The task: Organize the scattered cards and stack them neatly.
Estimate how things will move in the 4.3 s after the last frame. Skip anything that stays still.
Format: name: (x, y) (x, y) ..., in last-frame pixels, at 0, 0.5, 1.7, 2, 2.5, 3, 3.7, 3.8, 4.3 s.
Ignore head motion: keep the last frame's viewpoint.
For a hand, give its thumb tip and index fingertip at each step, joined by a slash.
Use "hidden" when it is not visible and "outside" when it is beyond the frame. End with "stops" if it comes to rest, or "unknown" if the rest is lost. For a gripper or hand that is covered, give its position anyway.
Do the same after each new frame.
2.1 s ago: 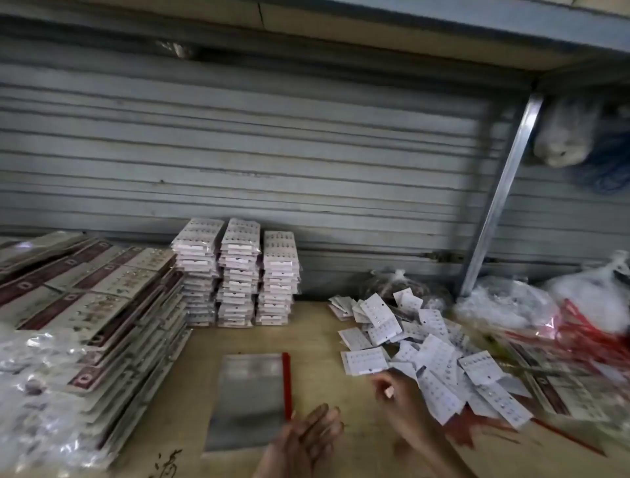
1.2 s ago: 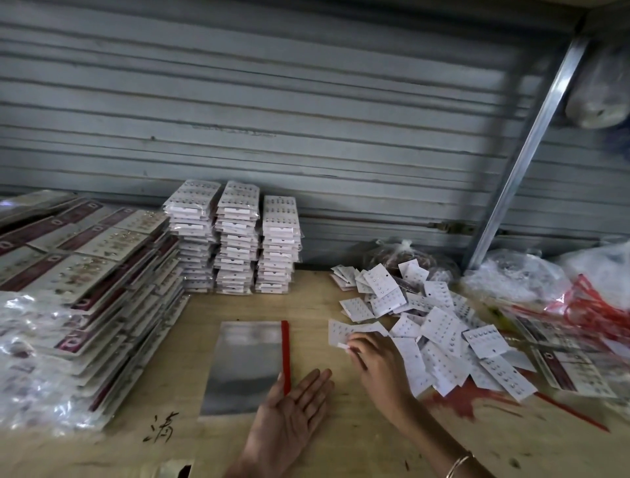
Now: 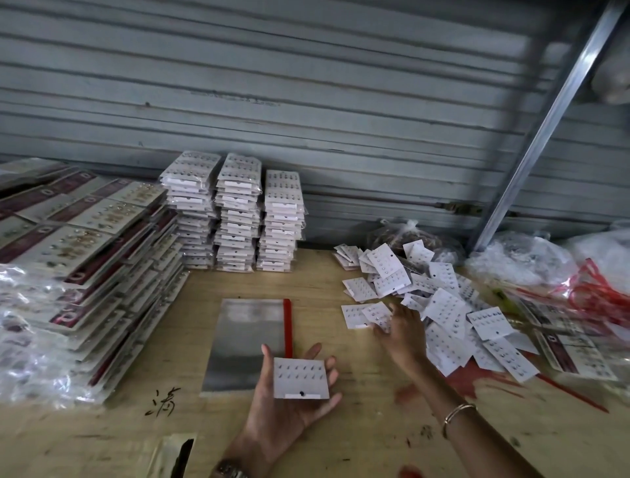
white earring card: (378, 315) (375, 306) (302, 381) stops
white earring card: (400, 340) (400, 340) (400, 340) (400, 340) (395, 340) (362, 361) (360, 370) (356, 367) (353, 373)
right hand: (370, 322)/(389, 301) (369, 317)/(391, 294) (299, 408)/(300, 333) (317, 373)/(319, 332) (383, 350)/(409, 325) (347, 369)/(379, 328) (363, 400)/(353, 331) (355, 395)/(353, 327) (359, 399)/(343, 336)

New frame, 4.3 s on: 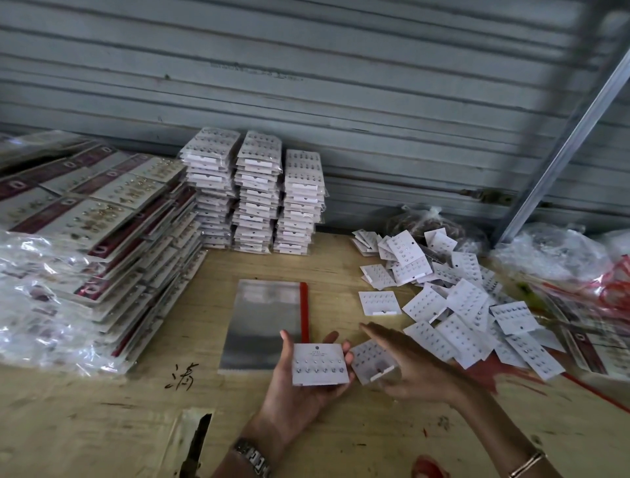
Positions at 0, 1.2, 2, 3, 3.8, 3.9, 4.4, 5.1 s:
white earring card: (372, 361) (352, 332) (323, 365) (324, 367) (325, 367) (325, 367) (324, 368) hidden
white earring card: (379, 303) (379, 303) (379, 303) (369, 304) (375, 349) (375, 351) (349, 338) (328, 367)
right hand: (375, 386)/(361, 323) (352, 356)/(364, 298) (324, 393)/(324, 318) (382, 298)/(382, 292) (375, 367)/(366, 326) (374, 371)/(367, 329) (343, 362)/(346, 304) (315, 395)/(313, 327)

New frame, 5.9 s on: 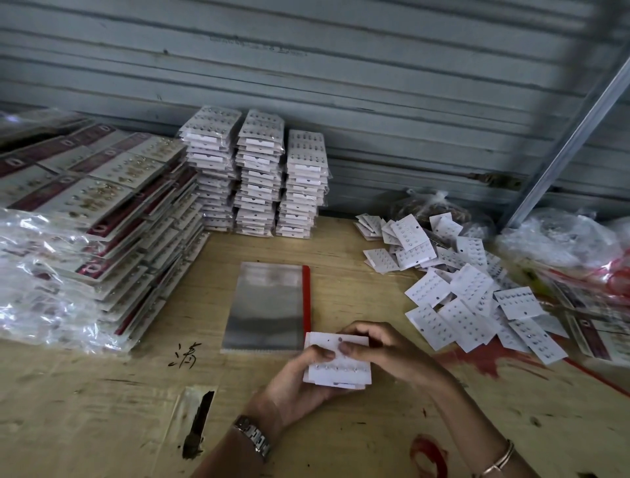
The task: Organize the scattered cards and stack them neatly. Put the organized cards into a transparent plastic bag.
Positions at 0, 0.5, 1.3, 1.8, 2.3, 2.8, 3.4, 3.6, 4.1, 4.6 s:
white earring card: (338, 360) (351, 353) (349, 360) (358, 348) (355, 346) (345, 338) (325, 319) (324, 321) (324, 310) (332, 313)
clear plastic bag with red strip: (267, 306) (267, 306) (267, 306) (267, 306) (269, 304) (269, 304) (278, 305) (281, 296) (292, 292) (309, 286)
left hand: (340, 358)/(358, 342) (345, 364)/(332, 342) (344, 374)/(337, 341) (309, 334)/(301, 323) (302, 335)/(283, 328) (288, 326)/(280, 326) (279, 319)/(277, 325) (279, 318)/(278, 316) (299, 321)/(295, 316) (302, 309)/(300, 300)
right hand: (335, 345)/(332, 344) (352, 356)/(350, 336) (351, 372)/(350, 341) (360, 356)/(359, 329) (359, 356)/(358, 329) (350, 347)/(349, 324) (326, 321)/(325, 316) (324, 323)/(326, 318) (326, 313)/(327, 309) (333, 315)/(333, 311)

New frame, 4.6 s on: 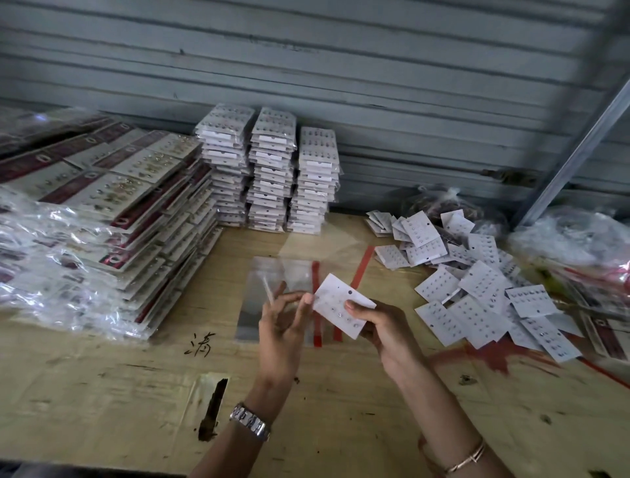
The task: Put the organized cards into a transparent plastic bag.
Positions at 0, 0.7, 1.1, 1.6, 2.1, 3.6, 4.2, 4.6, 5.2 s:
white earring card: (343, 306) (340, 304) (349, 304) (344, 313) (340, 308) (322, 320) (313, 318) (313, 317) (326, 314)
clear plastic bag with red strip: (320, 279) (336, 273) (336, 278) (337, 282) (340, 291) (328, 297) (318, 300) (318, 300) (324, 292)
left hand: (313, 301)/(311, 292) (328, 316)/(323, 301) (323, 329)/(324, 297) (319, 309)/(323, 305) (329, 318)/(328, 310) (318, 322)/(309, 326) (308, 319)/(300, 322) (309, 320)/(300, 321) (315, 319)/(306, 296)
right hand: (343, 308)/(343, 304) (343, 306)/(343, 300) (351, 304)/(352, 298) (344, 314)/(343, 309) (343, 308)/(341, 301) (343, 313)/(345, 305) (359, 309)/(360, 332) (338, 316)/(341, 298) (338, 315)/(340, 303)

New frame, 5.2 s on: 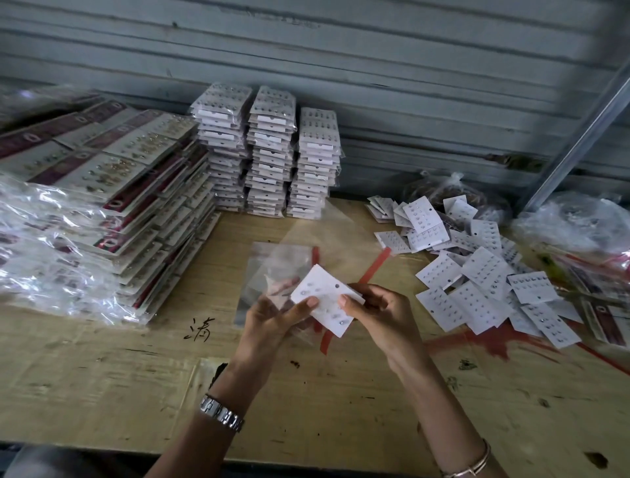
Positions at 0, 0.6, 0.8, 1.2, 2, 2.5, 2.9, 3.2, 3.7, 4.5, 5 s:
white earring card: (327, 300) (321, 294) (316, 299) (309, 304) (307, 320) (312, 323) (314, 324) (312, 333) (308, 319) (257, 312) (252, 314)
clear plastic bag with red strip: (325, 277) (341, 285) (333, 285) (340, 285) (353, 307) (360, 314) (361, 318) (358, 323) (348, 301) (293, 288) (288, 290)
white earring card: (441, 309) (441, 309) (441, 309) (441, 309) (441, 309) (441, 309) (441, 309) (441, 309) (441, 309) (430, 298) (361, 330)
left hand: (316, 304)/(307, 282) (305, 281)/(322, 286) (313, 292)/(322, 295) (312, 290)/(319, 288) (316, 302)/(331, 300) (324, 304)/(336, 307) (329, 309)/(340, 309) (323, 316)/(335, 316) (315, 300)/(324, 300) (266, 291)/(276, 288) (262, 292)/(271, 288)
right hand: (338, 300)/(341, 289) (333, 298)/(335, 280) (329, 300)/(327, 284) (327, 305)/(323, 285) (327, 337)/(322, 287) (330, 342)/(333, 290) (329, 345)/(335, 293) (328, 346)/(332, 298) (336, 335)/(337, 297) (435, 313)/(432, 308) (361, 349)/(360, 343)

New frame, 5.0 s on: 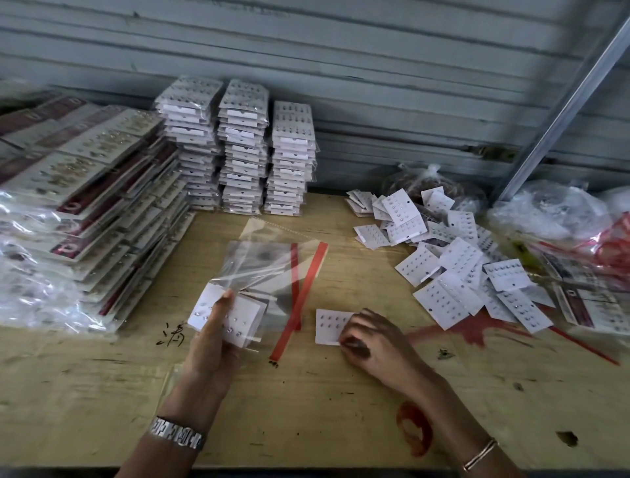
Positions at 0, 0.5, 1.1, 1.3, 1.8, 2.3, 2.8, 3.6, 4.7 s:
white earring card: (226, 315) (226, 315) (221, 316) (220, 319) (213, 319) stops
clear plastic bag with red strip: (264, 289) (262, 288) (257, 289) (255, 290) (248, 290) stops
white earring card: (440, 304) (431, 294) (402, 286) (365, 299) (342, 323) (340, 325) (341, 322) (341, 328) (342, 327)
left hand: (236, 292)/(246, 288) (234, 292)/(243, 287) (229, 293)/(241, 290) (228, 295)/(240, 293) (220, 294)/(233, 291) (219, 294)/(232, 291) (218, 295)/(228, 291) (219, 295)/(233, 291) (212, 293)/(227, 290)
right hand: (340, 345)/(340, 339) (423, 313)/(431, 308) (415, 285)/(415, 283) (381, 283)/(375, 284) (346, 300)/(351, 310) (337, 307)/(341, 294) (338, 342)/(336, 294) (336, 345)/(332, 296) (433, 280)/(430, 269)

